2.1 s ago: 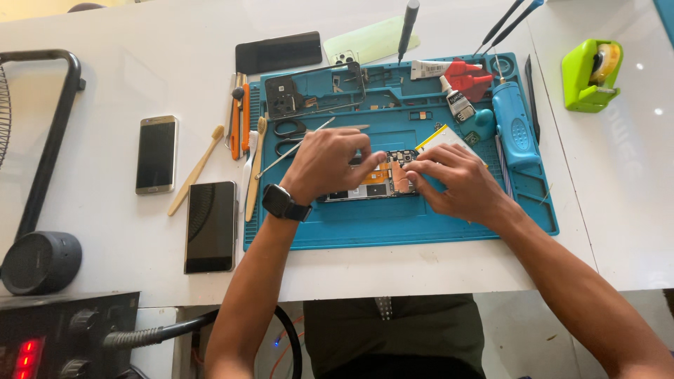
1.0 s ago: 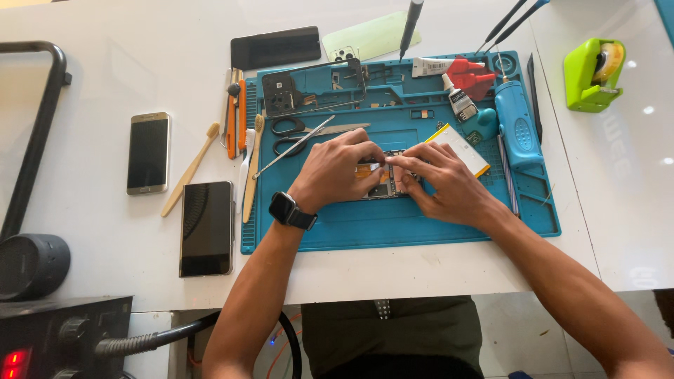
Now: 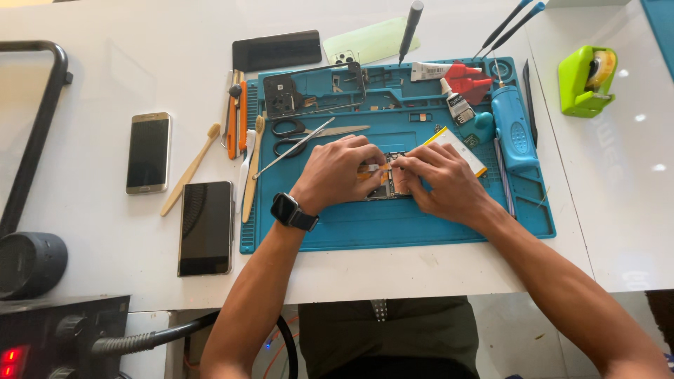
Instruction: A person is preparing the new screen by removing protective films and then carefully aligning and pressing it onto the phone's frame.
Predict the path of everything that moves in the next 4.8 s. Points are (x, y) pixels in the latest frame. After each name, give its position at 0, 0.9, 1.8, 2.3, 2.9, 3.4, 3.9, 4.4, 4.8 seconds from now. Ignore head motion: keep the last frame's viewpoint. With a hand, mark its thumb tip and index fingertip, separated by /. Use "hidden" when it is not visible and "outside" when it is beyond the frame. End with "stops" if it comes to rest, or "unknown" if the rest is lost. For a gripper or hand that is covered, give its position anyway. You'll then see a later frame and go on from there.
left hand: (386, 181)/(382, 172) (386, 181)/(383, 172) (384, 182)/(383, 172) (384, 182)/(382, 171) (383, 182)/(381, 172) (380, 185)/(382, 169) (362, 173)/(368, 162) (352, 188)/(357, 180) (360, 184)/(366, 177)
right hand: (408, 178)/(394, 169) (404, 183)/(394, 176) (405, 180)/(396, 177) (424, 176)/(398, 173) (411, 178)/(391, 175) (418, 179)/(393, 174) stops

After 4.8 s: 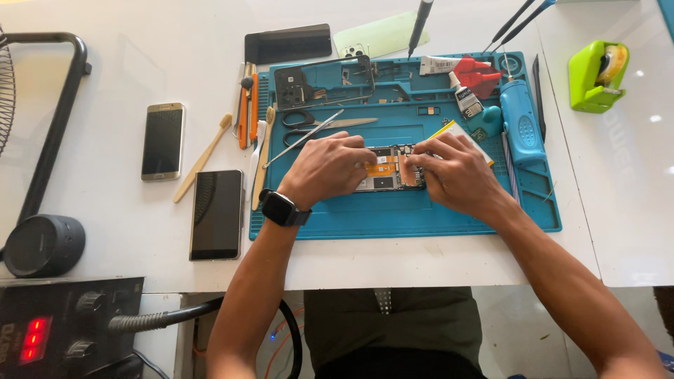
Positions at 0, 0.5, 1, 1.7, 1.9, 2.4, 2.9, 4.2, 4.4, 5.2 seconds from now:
white phone battery with yellow edges: (459, 147) (459, 147) (459, 147) (458, 151) (457, 151) (458, 150) (457, 145) (364, 166) (372, 160) (380, 130)
left hand: (368, 175)/(374, 168) (379, 178)/(383, 172) (383, 176)/(386, 171) (385, 175)/(391, 169) (387, 176)/(391, 171) (383, 176)/(392, 168) (382, 176)/(392, 170) (361, 200)/(367, 148) (368, 187)/(373, 143) (392, 175)/(373, 114)
right hand: (429, 170)/(410, 170) (425, 172)/(408, 172) (446, 157)/(427, 157) (450, 177)/(462, 141) (448, 176)/(463, 141) (455, 158)/(470, 137) (466, 140)/(465, 136) (406, 173)/(399, 155) (393, 177)/(385, 159) (392, 155)/(390, 141)

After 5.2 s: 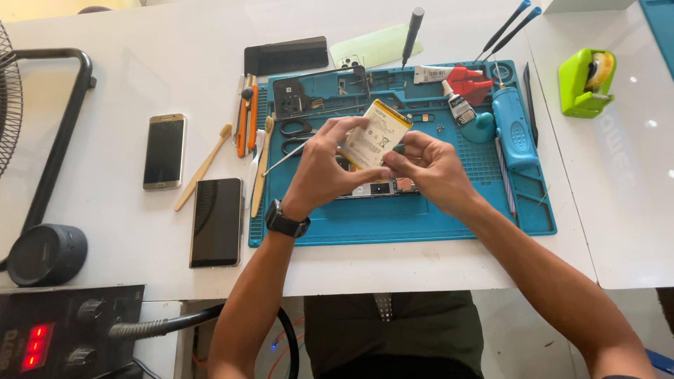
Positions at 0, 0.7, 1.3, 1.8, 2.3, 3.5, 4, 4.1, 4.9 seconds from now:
white phone battery with yellow edges: (375, 137) (360, 171) stops
left hand: (388, 180)/(368, 122) (350, 205)/(365, 170) (350, 210)/(367, 174) (351, 212)/(367, 174) (357, 200)/(367, 172) (351, 190)/(365, 174) (377, 187)/(381, 182) (379, 187)/(380, 181) (381, 187)/(397, 189)
right hand: (387, 161)/(386, 147) (412, 174)/(407, 156) (409, 184)/(401, 169) (404, 194)/(397, 188) (402, 191)/(396, 185) (412, 193)/(406, 198) (420, 191)/(407, 198) (421, 191)/(406, 198) (430, 187)/(407, 195)

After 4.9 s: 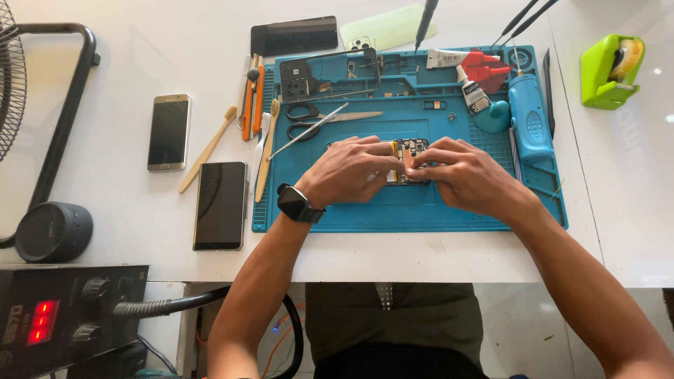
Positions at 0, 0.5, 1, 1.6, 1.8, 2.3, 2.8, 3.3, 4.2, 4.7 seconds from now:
left hand: (387, 176)/(403, 179) (390, 176)/(402, 180) (396, 179)/(396, 183) (392, 180)/(401, 186) (398, 181)/(401, 182) (375, 167)/(388, 153) (366, 174)/(361, 141) (344, 169)/(352, 154) (356, 193)/(361, 143) (367, 180)/(373, 148)
right hand: (438, 178)/(414, 185) (438, 175)/(413, 186) (437, 176)/(413, 187) (438, 177)/(413, 186) (438, 178)/(412, 185) (434, 176)/(414, 179) (415, 181)/(414, 179) (390, 186)/(388, 161) (394, 206)/(393, 129) (400, 177)/(401, 140)

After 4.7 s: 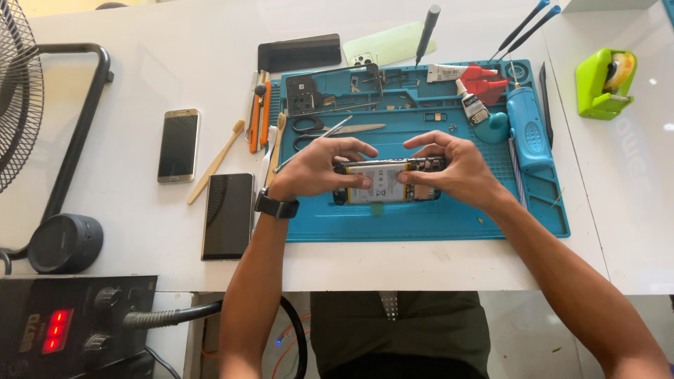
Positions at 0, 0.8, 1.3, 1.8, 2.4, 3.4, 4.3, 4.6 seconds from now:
opened smartphone frame: (389, 181) (390, 192) (390, 192) (393, 187) (399, 166) stops
thin metal spudger: (314, 143) (314, 143) (312, 143) (315, 128) (350, 153) (352, 155) stops
left hand: (373, 190)/(378, 159) (377, 199)/(378, 172) (346, 139)/(341, 120) (343, 123)/(354, 111) (395, 163)/(398, 162) stops
right hand: (404, 187)/(405, 151) (402, 193)/(407, 173) (402, 206)/(404, 175) (407, 200)/(411, 182) (406, 178)/(415, 162) (425, 176)/(417, 160) stops

